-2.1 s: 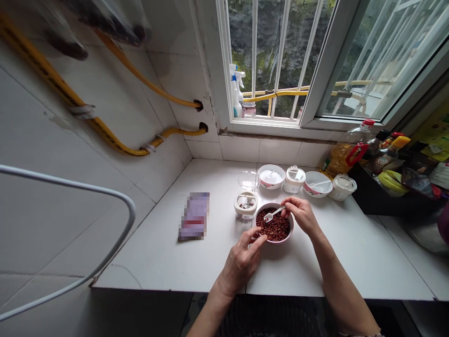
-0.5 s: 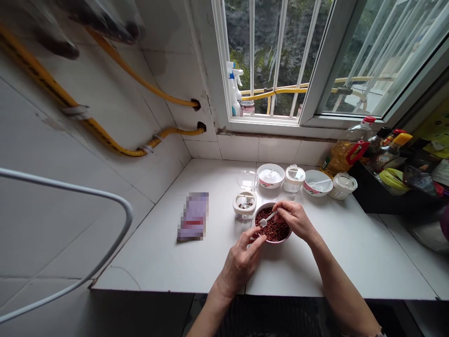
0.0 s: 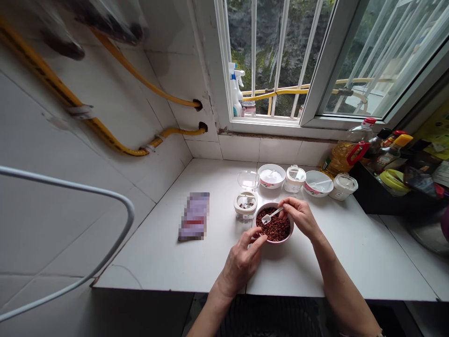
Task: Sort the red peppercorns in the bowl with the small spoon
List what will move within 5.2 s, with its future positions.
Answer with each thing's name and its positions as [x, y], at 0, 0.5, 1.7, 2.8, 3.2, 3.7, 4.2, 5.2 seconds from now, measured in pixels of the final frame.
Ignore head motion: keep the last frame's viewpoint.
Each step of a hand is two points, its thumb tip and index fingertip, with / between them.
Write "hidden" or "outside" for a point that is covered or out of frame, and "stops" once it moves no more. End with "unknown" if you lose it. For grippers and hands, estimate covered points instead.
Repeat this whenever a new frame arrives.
small white plastic spoon: [272, 215] [272, 213] [269, 221] [268, 222] [267, 222] [270, 217] [268, 205] [267, 220]
right hand: [282, 204]/[278, 208] [283, 200]/[280, 204] [279, 209]/[274, 215] [277, 209]/[274, 213] [275, 210]/[272, 216] [279, 205]/[277, 209] [278, 195]/[276, 197] [276, 209]/[272, 217]

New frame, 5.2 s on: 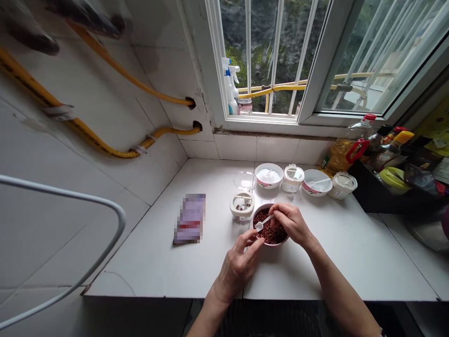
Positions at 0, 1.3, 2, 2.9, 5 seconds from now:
small white plastic spoon: [265, 222] [267, 218] [259, 199] [275, 214] [268, 213]
right hand: [274, 210]/[270, 219] [276, 207]/[272, 214] [277, 194]/[271, 195] [283, 205]/[279, 211] [278, 206]/[274, 211]

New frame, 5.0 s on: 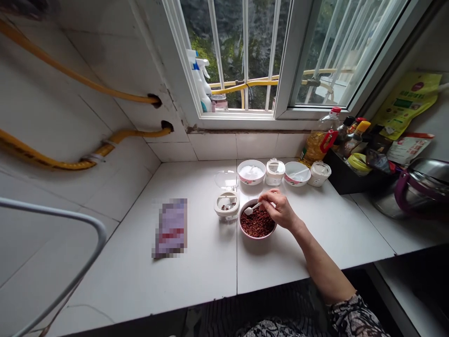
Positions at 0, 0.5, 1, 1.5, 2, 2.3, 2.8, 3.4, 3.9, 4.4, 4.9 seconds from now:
small white plastic spoon: [253, 208] [253, 213] [255, 209] [258, 207] [256, 202] [235, 200] [253, 213] [254, 212] [257, 212] [257, 215] [256, 218]
right hand: [263, 200]/[259, 206] [261, 202]/[257, 209] [264, 200]/[260, 205] [266, 197]/[263, 202] [266, 191]/[264, 194] [248, 200]/[242, 203] [262, 203]/[258, 209] [262, 201]/[259, 208] [265, 201]/[262, 207] [264, 205]/[262, 210] [263, 206]/[261, 210]

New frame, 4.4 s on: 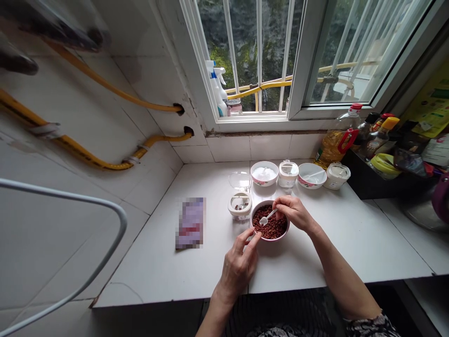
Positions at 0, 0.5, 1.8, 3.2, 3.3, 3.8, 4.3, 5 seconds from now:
small white plastic spoon: [269, 216] [268, 219] [256, 195] [272, 210] [272, 210] [269, 212] [268, 214] [255, 194]
right hand: [276, 207]/[274, 212] [275, 208]/[273, 212] [269, 196]/[264, 197] [279, 198]/[278, 202] [280, 199]/[279, 202] [276, 200]/[274, 204] [275, 202]/[274, 205] [268, 188]/[266, 190]

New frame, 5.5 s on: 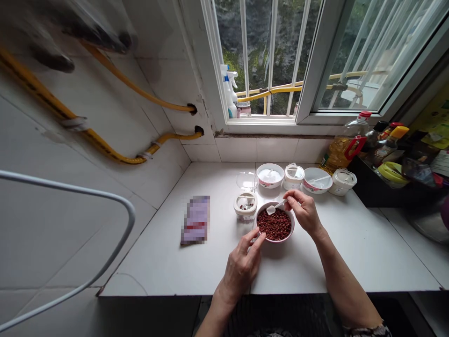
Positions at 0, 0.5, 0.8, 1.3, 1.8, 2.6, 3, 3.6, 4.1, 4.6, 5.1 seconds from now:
small white plastic spoon: [276, 207] [275, 212] [275, 212] [271, 202] [257, 198] [273, 213] [275, 211] [275, 212] [274, 209] [253, 202] [272, 213]
right hand: [287, 196]/[282, 200] [282, 202]/[279, 206] [283, 200]/[281, 203] [282, 192]/[280, 195] [271, 199]/[265, 199] [280, 202]/[277, 208] [283, 200]/[279, 206] [283, 200]/[279, 205] [283, 196]/[282, 200] [265, 202]/[259, 204] [280, 203]/[277, 209]

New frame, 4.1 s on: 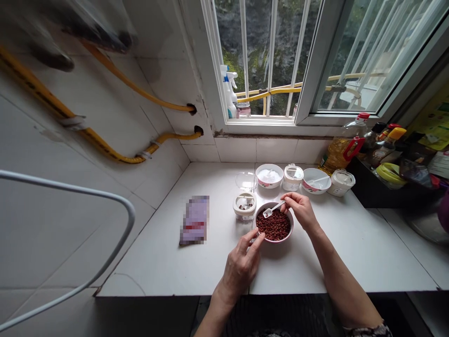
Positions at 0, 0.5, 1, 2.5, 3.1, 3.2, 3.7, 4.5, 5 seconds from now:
small white plastic spoon: [273, 210] [253, 202] [271, 214] [272, 213] [269, 205] [263, 197] [272, 208] [271, 212] [270, 215]
right hand: [283, 197]/[281, 200] [265, 202]/[258, 204] [279, 203]/[276, 210] [280, 202]/[276, 207] [278, 193]/[277, 196] [276, 191]/[272, 193] [282, 199]/[277, 204] [280, 202]/[276, 206] [278, 204]/[276, 208]

